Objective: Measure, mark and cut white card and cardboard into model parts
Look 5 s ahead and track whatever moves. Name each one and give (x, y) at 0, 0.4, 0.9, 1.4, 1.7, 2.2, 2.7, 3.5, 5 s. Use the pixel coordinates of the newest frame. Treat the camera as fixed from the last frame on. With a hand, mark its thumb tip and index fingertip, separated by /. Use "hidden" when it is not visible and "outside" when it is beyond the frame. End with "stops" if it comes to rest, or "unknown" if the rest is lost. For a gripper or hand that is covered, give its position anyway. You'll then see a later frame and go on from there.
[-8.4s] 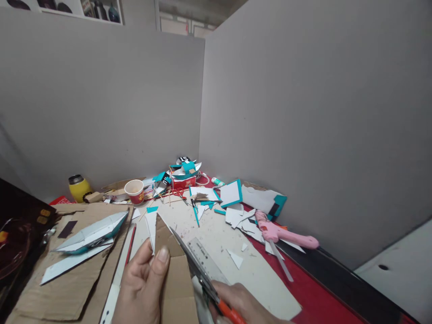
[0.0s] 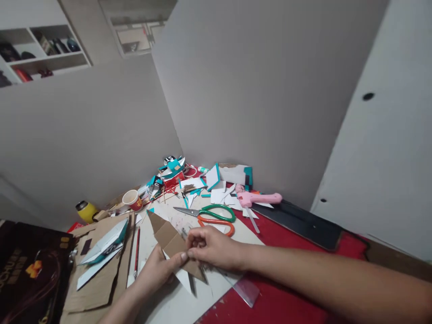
pointed brown cardboard template: (173, 243) (176, 234) (181, 213) (213, 190) stops
pointed white card piece: (181, 274) (180, 258) (175, 228) (188, 247) (196, 223) (198, 234) (190, 246) (189, 268) (198, 274)
white and teal card boat hull: (107, 244) (107, 244) (107, 244) (107, 244) (107, 244) (117, 231) (176, 270) (179, 271) (193, 268)
left hand: (187, 253)/(185, 249) (192, 241)/(189, 241) (187, 224)/(189, 232) (210, 262)/(197, 264) (140, 222)/(137, 223) (112, 235)/(108, 230) (175, 264)/(166, 271) (181, 269)/(180, 255) (201, 276)/(196, 254)
right hand: (188, 256)/(187, 251) (191, 245)/(195, 239) (193, 230)/(199, 228) (191, 222)/(193, 224) (198, 208)/(205, 211) (198, 209)/(204, 210) (197, 215)/(201, 213) (199, 235)/(208, 237) (190, 238)/(187, 238)

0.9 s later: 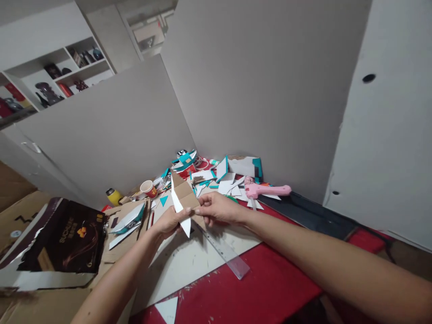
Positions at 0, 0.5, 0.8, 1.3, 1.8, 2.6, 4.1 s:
pointed brown cardboard template: (188, 200) (220, 180) stops
pointed white card piece: (180, 211) (187, 224) (195, 206) (195, 214) (188, 223) (189, 241) (195, 246)
white and teal card boat hull: (128, 221) (128, 221) (128, 221) (136, 210) (176, 239) (180, 242) (190, 239)
left hand: (190, 208)/(192, 215) (203, 236)/(195, 238) (152, 204)/(151, 205) (132, 213)/(130, 210) (177, 237)/(171, 241) (183, 241)/(184, 232) (198, 247)/(197, 233)
right hand: (192, 212)/(199, 211) (190, 205)/(193, 207) (197, 194)/(204, 197) (196, 195)/(202, 196) (196, 199)/(199, 198) (200, 217)/(206, 219) (190, 218)/(188, 218)

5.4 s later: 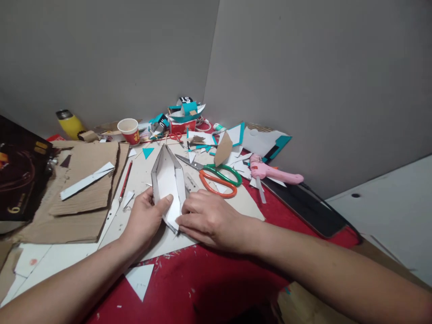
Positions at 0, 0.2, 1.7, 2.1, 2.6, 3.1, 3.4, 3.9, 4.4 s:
pointed white card piece: (168, 192) (169, 194) (190, 239) (185, 219) (192, 201) (181, 181) (182, 179) (174, 175) (179, 178)
white and teal card boat hull: (167, 184) (169, 187) (190, 234) (184, 211) (190, 194) (176, 172) (179, 168) (170, 166) (178, 167)
left hand: (175, 195)/(173, 191) (177, 197)/(176, 191) (185, 199)/(187, 184) (186, 190)/(183, 174) (195, 176)/(189, 167) (180, 162)/(174, 159) (187, 167)/(182, 161) (178, 164)/(173, 160) (188, 171)/(182, 168)
right hand: (180, 229)/(180, 227) (190, 207)/(185, 194) (189, 189)/(199, 201) (193, 187)/(197, 193) (196, 173)/(198, 177) (187, 192)/(188, 192) (186, 187)/(186, 186) (187, 211)/(183, 196) (184, 209)/(182, 196)

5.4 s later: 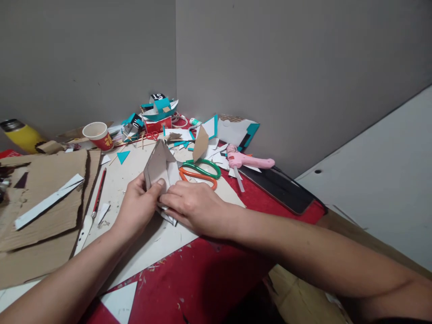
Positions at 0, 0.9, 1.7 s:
white and teal card boat hull: (161, 173) (145, 171) (148, 171)
left hand: (166, 180)/(164, 178) (151, 168)/(147, 164) (158, 175)/(151, 174)
right hand: (165, 207)/(165, 207) (166, 181)/(169, 181) (165, 192)/(166, 192)

